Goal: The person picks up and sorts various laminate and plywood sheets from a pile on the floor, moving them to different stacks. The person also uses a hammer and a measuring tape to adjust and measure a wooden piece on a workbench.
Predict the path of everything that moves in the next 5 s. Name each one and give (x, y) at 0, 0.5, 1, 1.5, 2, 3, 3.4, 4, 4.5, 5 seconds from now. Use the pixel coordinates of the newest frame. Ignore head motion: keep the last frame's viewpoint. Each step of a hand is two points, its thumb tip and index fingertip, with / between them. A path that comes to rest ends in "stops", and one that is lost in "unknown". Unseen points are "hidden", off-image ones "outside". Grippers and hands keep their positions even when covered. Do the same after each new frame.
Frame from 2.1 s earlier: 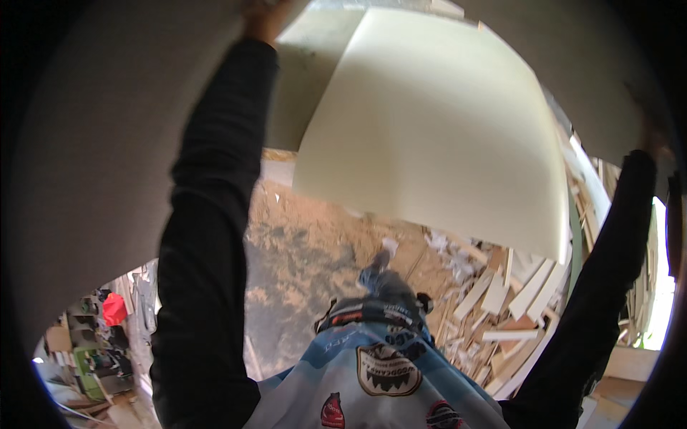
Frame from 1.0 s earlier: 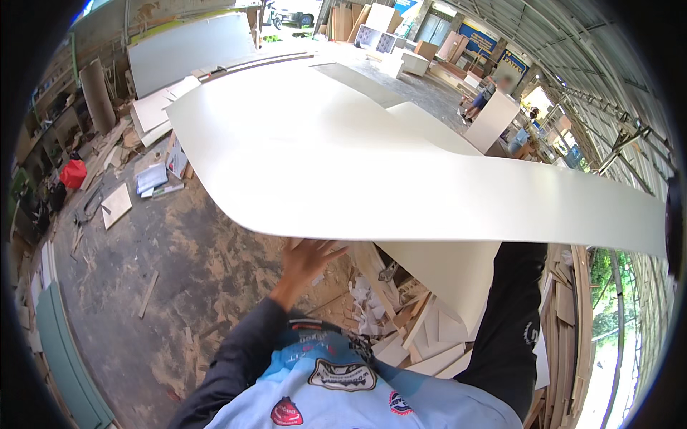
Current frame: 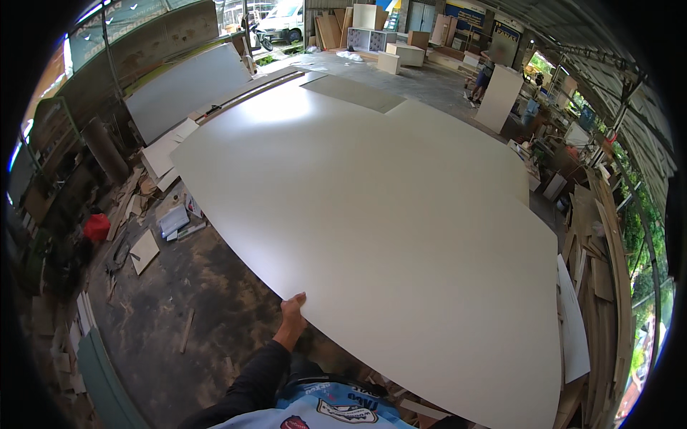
large cream laminate sheet with dark backing: (376, 236) (338, 210) (283, 186) (272, 155) (282, 157) (271, 159) (248, 168) (237, 198) (225, 227) (238, 254)
left hand: (302, 293)/(305, 291) (250, 265)/(257, 263) (264, 263)/(265, 261) (227, 239)/(239, 241) (182, 197)/(207, 198) (209, 199)/(211, 198) (191, 209)/(193, 205) (168, 249)/(167, 249) (163, 268)/(164, 266) (153, 258)/(158, 256)
right hand: (508, 405)/(514, 396) (559, 381)/(568, 375) (510, 72)/(517, 77) (236, 96)/(242, 85) (191, 200)/(200, 190) (296, 307)/(309, 320) (328, 347)/(346, 358) (310, 413)/(324, 410) outside (203, 397)/(213, 391)

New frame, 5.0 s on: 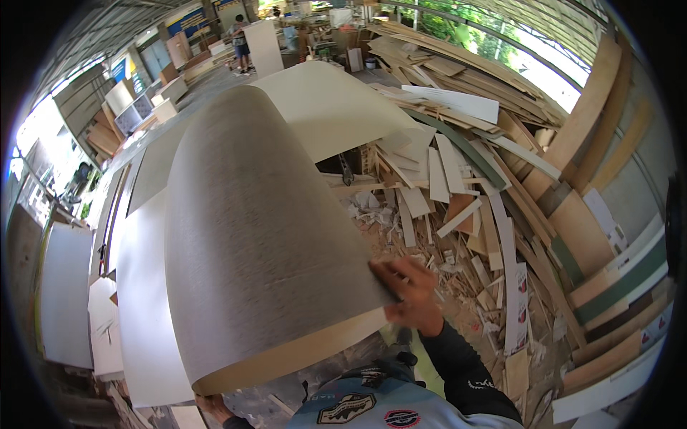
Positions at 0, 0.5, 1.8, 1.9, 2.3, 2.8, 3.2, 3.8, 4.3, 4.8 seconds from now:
large cream laminate sheet with dark backing: (252, 241) (252, 256) (300, 200) (288, 211) (305, 202) (290, 203) (290, 202) (277, 212) (272, 219) (259, 231)
left hand: (199, 383)/(200, 377) (218, 397)/(217, 392) (186, 364)/(183, 355) (170, 381)/(168, 371) (185, 373)/(175, 365) (190, 370)/(186, 362) (190, 371)/(191, 358) (196, 372)/(196, 363) (207, 360)/(207, 359) (218, 352)/(217, 351)
right hand: (384, 293)/(380, 262) (445, 275)/(443, 255) (466, 261)/(460, 233) (457, 264)/(449, 228) (468, 254)/(452, 208) (462, 234)/(457, 204) (465, 235)/(462, 208) (460, 237)/(458, 219) (461, 251)/(465, 237) (348, 362)/(351, 347)

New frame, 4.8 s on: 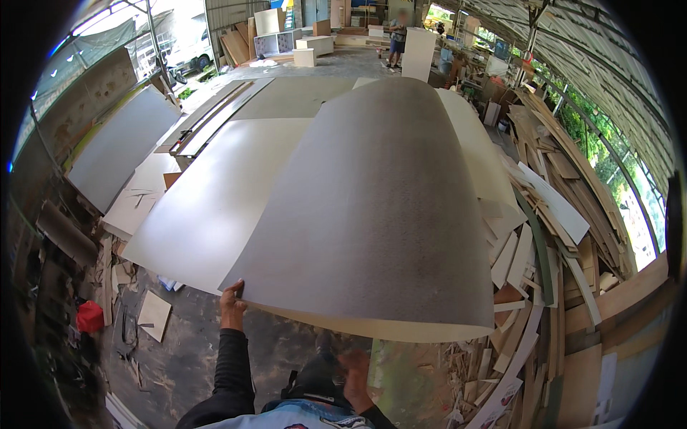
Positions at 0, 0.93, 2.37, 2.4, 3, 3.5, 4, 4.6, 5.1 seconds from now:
large cream laminate sheet with dark backing: (343, 209) (313, 207) (279, 194) (275, 194) (252, 184) (257, 189) (265, 183) (260, 185) (269, 182)
left hand: (239, 280)/(237, 279) (219, 288)/(228, 283) (171, 212)/(166, 214) (169, 208)/(164, 209) (148, 184)/(141, 182) (150, 197)/(144, 195) (150, 205)/(145, 202) (151, 208)/(147, 206) (159, 215)/(152, 213)
right hand: (344, 360)/(355, 351) (380, 322)/(385, 324) (418, 342)/(422, 354) (417, 343)/(421, 354) (371, 329)/(377, 335) (349, 335)/(356, 338) (341, 337)/(347, 336) (349, 332)/(357, 336) (351, 323)/(357, 328)

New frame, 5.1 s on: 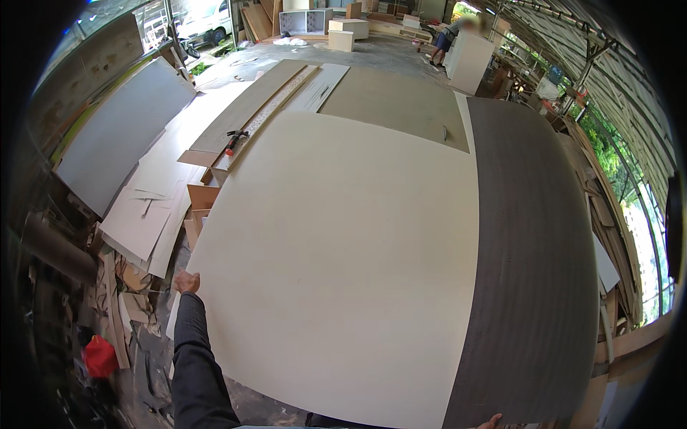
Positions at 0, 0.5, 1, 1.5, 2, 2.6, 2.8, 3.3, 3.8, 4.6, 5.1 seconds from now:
large cream laminate sheet with dark backing: (419, 263) (437, 250) (434, 225) (455, 240) (461, 217) (502, 210) (517, 228) (503, 188) (498, 174) (513, 196) (511, 183)
cream rectangular laminate piece: hidden hidden hidden hidden hidden (347, 212) (348, 207) (350, 193) (350, 183) (354, 172) (357, 165)
left hand: (195, 274)/(182, 270) (271, 198)/(260, 188) (282, 176)/(272, 168) unknown
right hand: (508, 409)/(501, 406) (512, 406)/(505, 405) (508, 417)/(503, 414) (510, 410)/(506, 407) (508, 413)/(505, 407) (515, 388)/(507, 393) (518, 378)/(510, 384) (520, 363)/(517, 370) (516, 340)/(513, 352) (518, 320)/(509, 327) (516, 304)/(507, 310)

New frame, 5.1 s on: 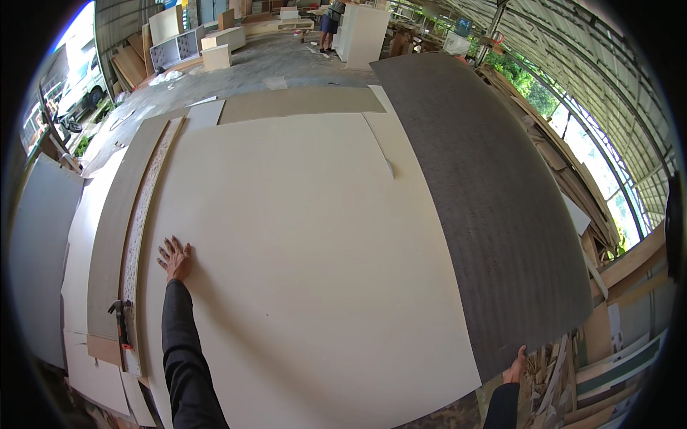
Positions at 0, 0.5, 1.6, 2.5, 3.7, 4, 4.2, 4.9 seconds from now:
large cream laminate sheet with dark backing: (483, 198) (482, 196) (468, 169) (455, 140) (448, 135) (439, 129) (438, 126) (437, 132)
cream rectangular laminate piece: (284, 252) (284, 235) hidden (271, 193) (281, 153) hidden hidden hidden
right hand: (525, 343)/(515, 345) (524, 329)/(517, 333) (515, 308)/(511, 317) (504, 259)/(501, 273) (486, 225)/(485, 239) (483, 214)/(482, 230) (479, 207)/(478, 221) (470, 190)/(470, 203)

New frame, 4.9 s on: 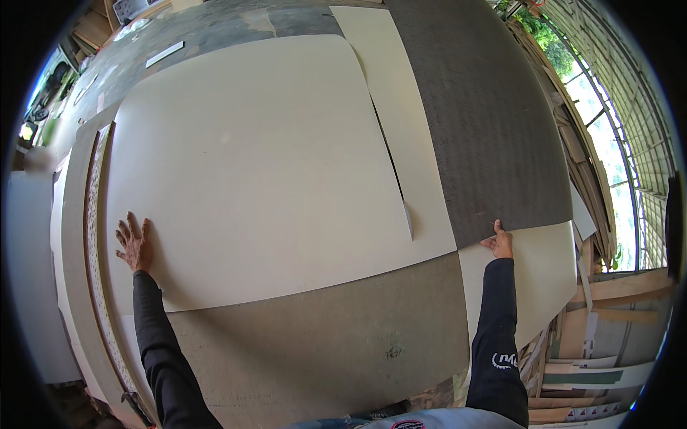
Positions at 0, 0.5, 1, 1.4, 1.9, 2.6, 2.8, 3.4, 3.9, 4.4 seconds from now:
large cream laminate sheet with dark backing: (472, 123) (472, 118) (468, 119) (474, 112) (510, 168) (534, 211) (532, 208) (543, 241) (525, 220) (498, 224)
right hand: (497, 217)/(492, 227) (496, 204)/(489, 213) (500, 202)/(494, 213) (514, 196)/(505, 203) (542, 260)/(533, 265) (531, 323)/(519, 326) (516, 318)/(504, 320) (508, 327)/(497, 331) (531, 323)/(533, 319) (488, 296)/(490, 287)

